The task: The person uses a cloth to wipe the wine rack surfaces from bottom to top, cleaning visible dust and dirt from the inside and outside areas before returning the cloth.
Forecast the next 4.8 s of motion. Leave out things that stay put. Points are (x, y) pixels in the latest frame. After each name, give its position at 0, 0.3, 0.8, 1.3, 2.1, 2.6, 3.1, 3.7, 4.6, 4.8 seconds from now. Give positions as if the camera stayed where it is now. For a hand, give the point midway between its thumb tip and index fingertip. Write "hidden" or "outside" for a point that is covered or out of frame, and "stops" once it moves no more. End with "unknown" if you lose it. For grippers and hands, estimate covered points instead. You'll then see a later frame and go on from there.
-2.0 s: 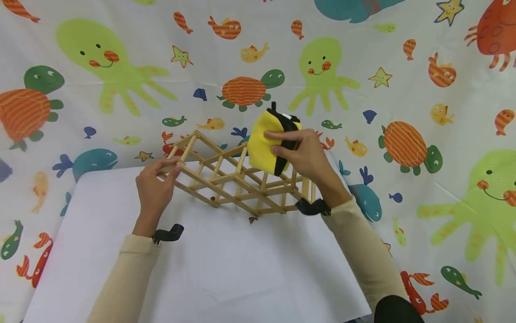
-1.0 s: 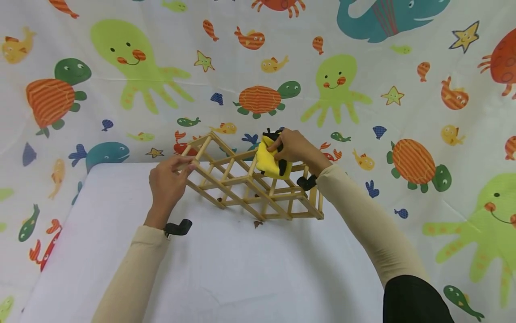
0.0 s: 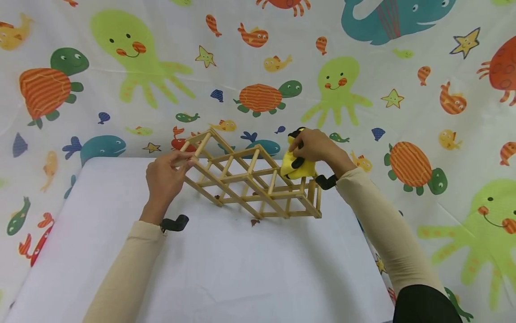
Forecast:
yellow cloth with black trim: (298, 157) (311, 151) (266, 175) (275, 181) (232, 170) (241, 130) (243, 136) (301, 150) (305, 185) (304, 192)
left hand: (188, 157) (187, 158) (188, 162) (189, 165) (190, 166) (190, 166) (189, 168) (190, 167) (190, 160) (191, 156)
right hand: (289, 155) (297, 144) (262, 175) (265, 177) (224, 164) (230, 127) (238, 133) (292, 142) (301, 180) (298, 187)

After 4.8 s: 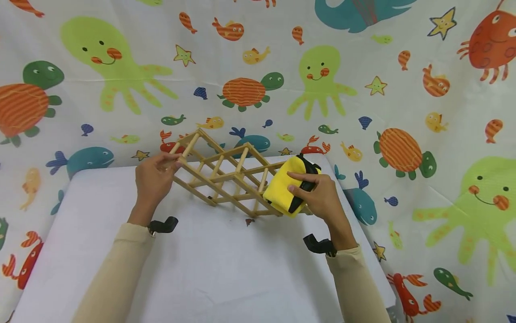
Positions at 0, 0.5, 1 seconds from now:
wooden lattice wine rack: (237, 179) (239, 181) (245, 187)
yellow cloth with black trim: (291, 186) (281, 199) (308, 173)
left hand: (175, 158) (180, 149) (211, 178)
right hand: (285, 181) (275, 195) (306, 167)

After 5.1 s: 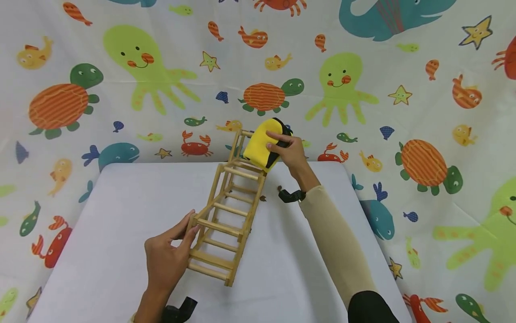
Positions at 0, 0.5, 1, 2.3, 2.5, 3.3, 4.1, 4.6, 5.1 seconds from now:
wooden lattice wine rack: (229, 206) (226, 197) (224, 190) (224, 184) (227, 182) (228, 180) stops
yellow cloth with black trim: (267, 144) (280, 151) (285, 167) (292, 176) (290, 177) (296, 178) (316, 184) (300, 178) (308, 187)
left hand: (189, 219) (173, 187) (172, 171) (148, 197) (147, 188) (180, 162) (177, 162) stops
right hand: (263, 138) (276, 146) (281, 161) (288, 170) (287, 172) (291, 174) (310, 180) (297, 177) (303, 184)

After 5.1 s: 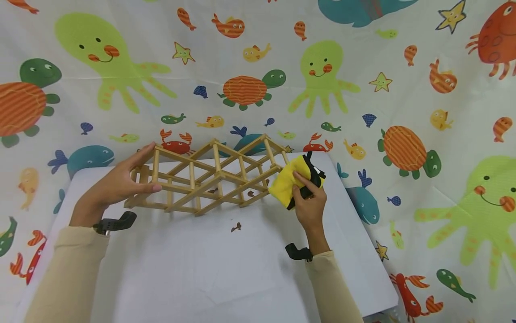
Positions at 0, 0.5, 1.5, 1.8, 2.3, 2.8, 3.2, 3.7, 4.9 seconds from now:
yellow cloth with black trim: (295, 181) (298, 185) (251, 200) (245, 208) (238, 185) (231, 181) (255, 195) (204, 210) (198, 208)
right hand: (289, 179) (289, 182) (244, 197) (239, 202) (233, 183) (227, 182) (245, 195) (200, 205) (184, 207)

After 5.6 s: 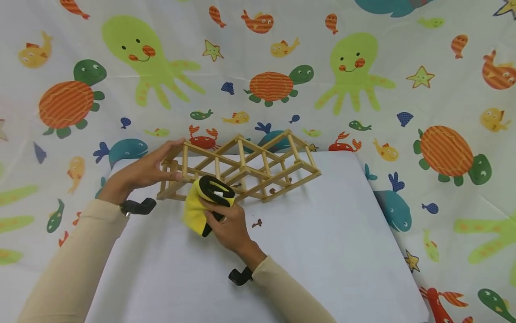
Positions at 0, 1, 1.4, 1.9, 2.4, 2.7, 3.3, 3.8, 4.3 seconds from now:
yellow cloth with black trim: (207, 205) (174, 223) (199, 217) (195, 220) (219, 223) (185, 219) (220, 220) (209, 211) (211, 223)
right hand: (197, 207) (164, 223) (193, 218) (186, 216) (214, 219) (175, 221) (213, 217) (203, 207) (205, 212)

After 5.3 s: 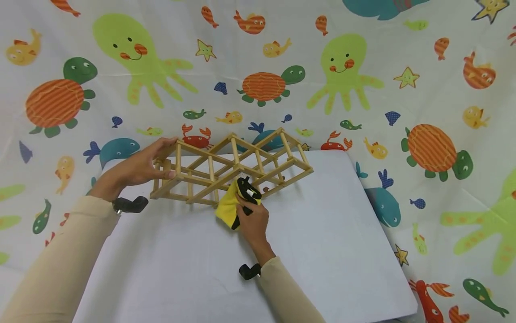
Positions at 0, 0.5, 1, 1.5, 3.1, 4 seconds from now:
yellow cloth with black trim: (237, 203) (228, 214) (220, 224) (248, 208) (249, 205) (269, 203)

